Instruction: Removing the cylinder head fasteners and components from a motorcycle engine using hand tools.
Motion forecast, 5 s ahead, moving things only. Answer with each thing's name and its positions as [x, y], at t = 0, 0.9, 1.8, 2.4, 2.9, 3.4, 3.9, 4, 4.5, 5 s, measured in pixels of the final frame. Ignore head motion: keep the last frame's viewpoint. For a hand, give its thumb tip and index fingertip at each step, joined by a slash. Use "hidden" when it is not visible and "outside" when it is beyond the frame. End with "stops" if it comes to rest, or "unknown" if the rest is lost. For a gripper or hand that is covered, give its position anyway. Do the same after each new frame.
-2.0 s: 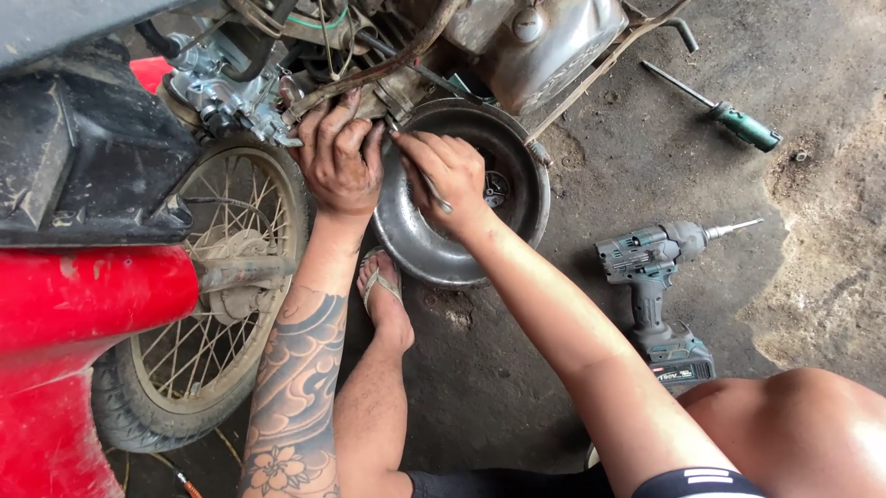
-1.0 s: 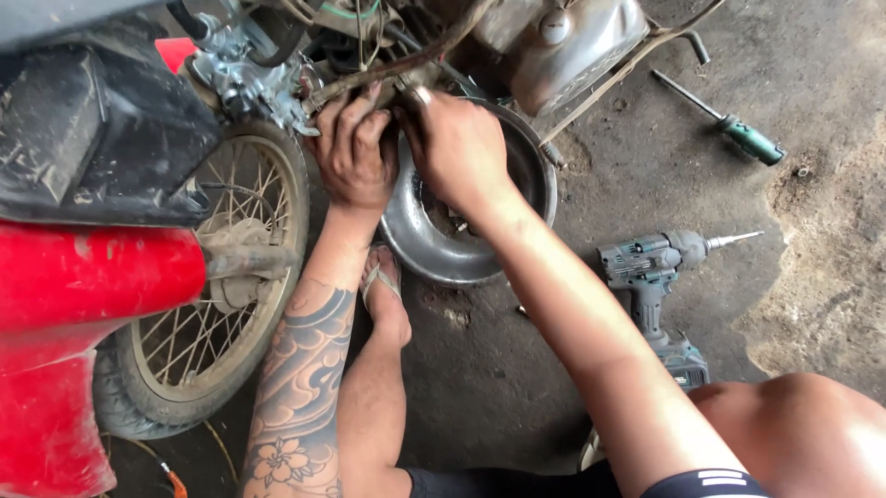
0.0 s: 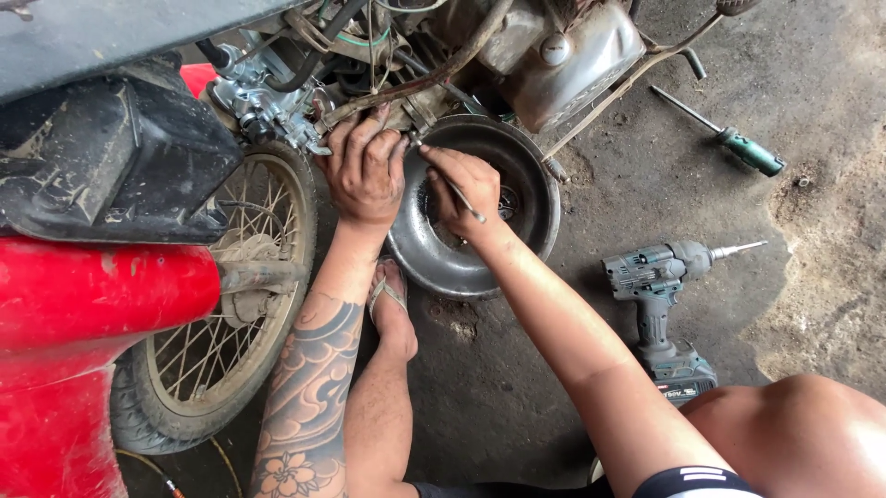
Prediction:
metal combination wrench: [451, 183] [483, 189] [457, 184] [433, 153] [424, 170] [419, 174] [436, 160] [427, 153] [440, 153] [448, 160]
left hand: [404, 138]/[395, 129] [410, 132]/[397, 131] [438, 144]/[414, 137] [420, 135]/[407, 130] [406, 127]/[399, 114] [408, 132]/[406, 115] [394, 139]/[409, 117] [391, 144]/[406, 120] [409, 179]/[420, 103] [409, 179]/[425, 107]
right hand: [429, 168]/[419, 150] [465, 177]/[454, 170] [445, 173]/[426, 181] [431, 153]/[404, 144] [434, 147]/[393, 136] [427, 145]/[395, 136] [410, 139]/[402, 146] [394, 138]/[392, 145] [401, 139]/[405, 144] [410, 140]/[416, 141]

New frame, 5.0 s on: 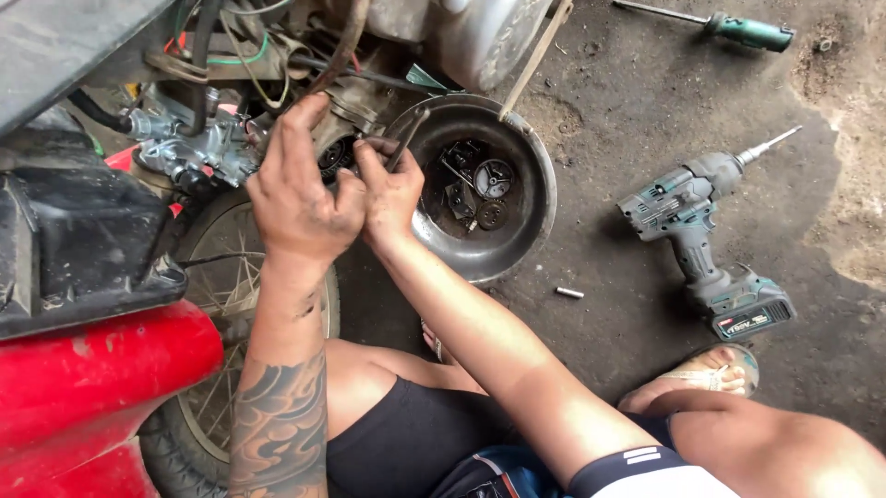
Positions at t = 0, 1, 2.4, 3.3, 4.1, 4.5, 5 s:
metal combination wrench: [400, 148] [398, 145] [398, 148] [401, 148] [388, 164] [411, 182] [378, 170]
left hand: [343, 178]/[327, 99] [346, 168]/[323, 96] [356, 174]/[335, 102] [357, 176]/[337, 108] [349, 167]/[327, 114] [348, 133]/[320, 109] [337, 139]/[315, 103]
right hand: [354, 141]/[362, 140] [359, 138]/[363, 139] [362, 141]/[365, 142] [362, 135]/[372, 151] [381, 178]/[368, 171] [388, 174]/[386, 164] [364, 163]/[349, 144]

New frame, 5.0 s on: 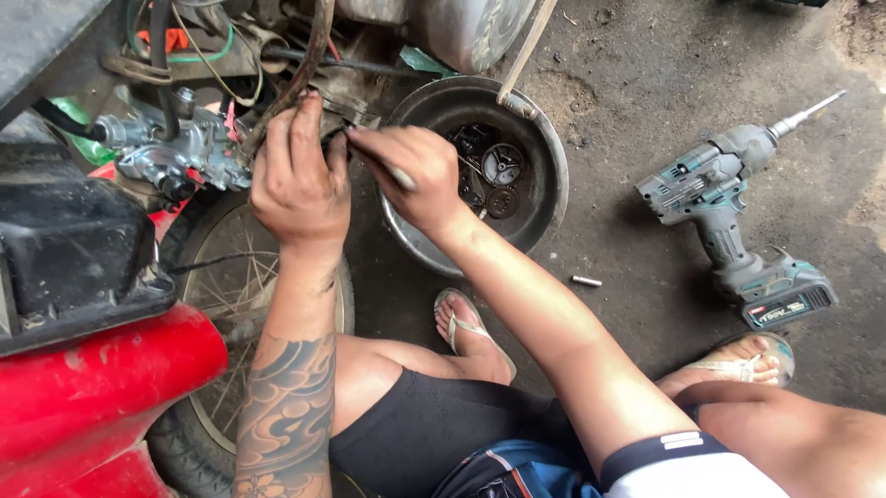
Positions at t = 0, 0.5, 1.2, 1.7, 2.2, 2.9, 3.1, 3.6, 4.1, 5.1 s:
metal combination wrench: [383, 160] [402, 152] [422, 103] [402, 161] [402, 160] [397, 138] [403, 127] [424, 124] [451, 120] [498, 127]
left hand: [336, 130]/[312, 91] [341, 125]/[296, 82] [347, 125]/[306, 80] [339, 114]/[307, 78] [344, 122]/[307, 75] [345, 129]/[348, 132] [355, 129]/[348, 132] [347, 126]/[349, 129] [349, 128]/[347, 132] [359, 135]/[360, 143]
right hand: [368, 153]/[351, 134] [377, 153]/[385, 140] [369, 112]/[376, 94] [374, 152]/[373, 143] [361, 140]/[367, 138] [386, 144]/[369, 144] [379, 132]/[360, 124] [396, 132]/[380, 130] [420, 129]/[411, 132] [466, 127]/[467, 137]

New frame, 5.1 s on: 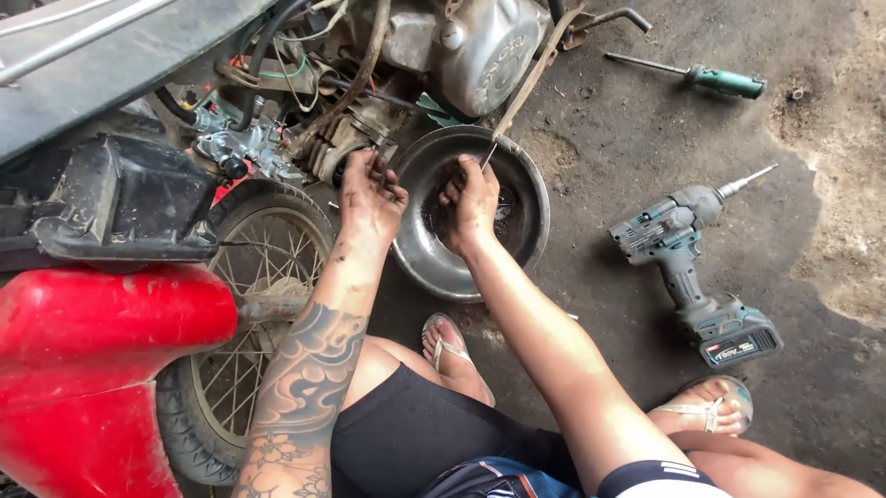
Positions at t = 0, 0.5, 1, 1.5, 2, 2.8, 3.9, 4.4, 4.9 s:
right hand: [460, 155]/[460, 163] [458, 158]/[460, 164] [459, 161]/[460, 167] [458, 165]/[458, 169] [458, 164]/[458, 170] [459, 166]/[458, 169] [452, 169]/[452, 171] stops

